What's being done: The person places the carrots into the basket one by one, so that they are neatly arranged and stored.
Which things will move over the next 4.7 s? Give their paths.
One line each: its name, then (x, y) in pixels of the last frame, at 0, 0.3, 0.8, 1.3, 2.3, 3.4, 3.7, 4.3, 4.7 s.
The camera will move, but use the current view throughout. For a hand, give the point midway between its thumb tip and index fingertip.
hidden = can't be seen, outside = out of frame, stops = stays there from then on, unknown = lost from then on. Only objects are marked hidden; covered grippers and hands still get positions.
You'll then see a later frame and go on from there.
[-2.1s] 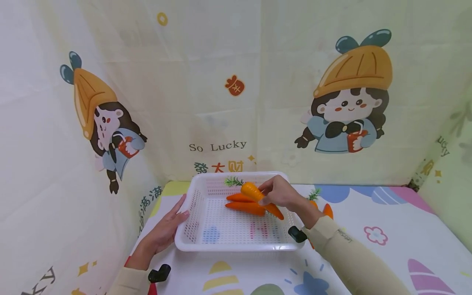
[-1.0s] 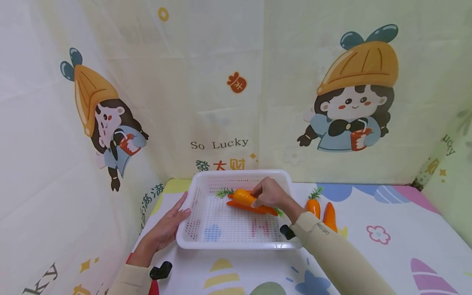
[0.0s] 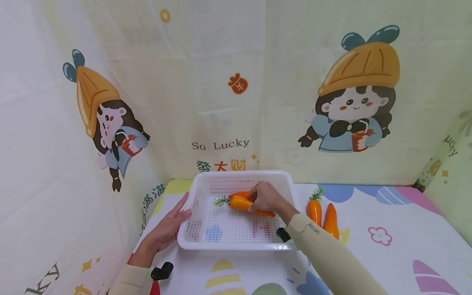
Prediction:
orange toy carrot with green leaves: (248, 206) (248, 207) (246, 209) (250, 216) stops
orange toy carrot with green leaves: (330, 221) (330, 221) (330, 221) (330, 221) (330, 221) (333, 224) (333, 223) (334, 219) (333, 212)
right hand: (247, 207) (247, 208) (245, 212) (246, 209) (310, 199) (334, 229) (334, 229) (334, 220) (333, 215)

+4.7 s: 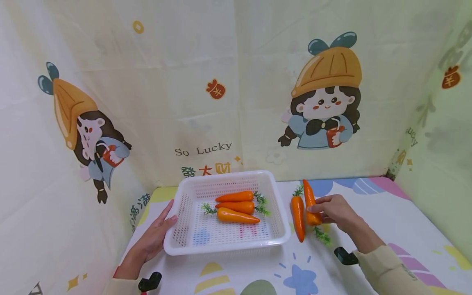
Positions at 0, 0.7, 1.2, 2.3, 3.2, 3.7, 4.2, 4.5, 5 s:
orange toy carrot with green leaves: (310, 204) (303, 197) (292, 194) (266, 194) (249, 195) (242, 199) (239, 204) (238, 206) (237, 210)
right hand: (313, 208) (304, 204) (293, 201) (268, 200) (252, 201) (245, 205) (241, 209) (239, 211) (239, 214)

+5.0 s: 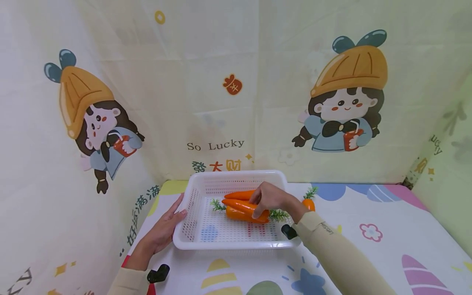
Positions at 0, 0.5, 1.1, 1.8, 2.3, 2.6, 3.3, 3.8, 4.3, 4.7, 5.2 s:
orange toy carrot with green leaves: (247, 209) (246, 211) (247, 217) (246, 220) (247, 222) (247, 222) (248, 229) stops
right hand: (250, 213) (249, 217) (250, 222) (249, 224) (248, 226) (249, 226) (249, 221) (261, 204) (281, 194) (299, 194) (318, 210)

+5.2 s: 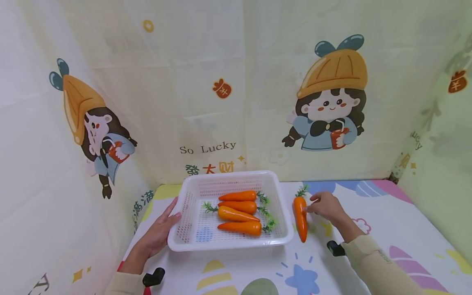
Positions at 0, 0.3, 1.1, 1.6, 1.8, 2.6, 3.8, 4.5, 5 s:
orange toy carrot with green leaves: (300, 217) (302, 217) (299, 216) (301, 211) (301, 207) (295, 194) (277, 194) (264, 197) (255, 199)
right hand: (309, 207) (307, 215) (302, 217) (303, 211) (303, 207) (296, 195) (275, 196) (264, 200) (253, 205)

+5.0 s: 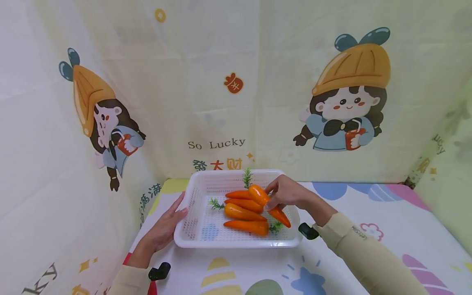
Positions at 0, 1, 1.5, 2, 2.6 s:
orange toy carrot with green leaves: (268, 204) (254, 214) (251, 217) (249, 224) (248, 227)
right hand: (261, 205) (250, 217) (245, 221) (244, 228) (244, 232)

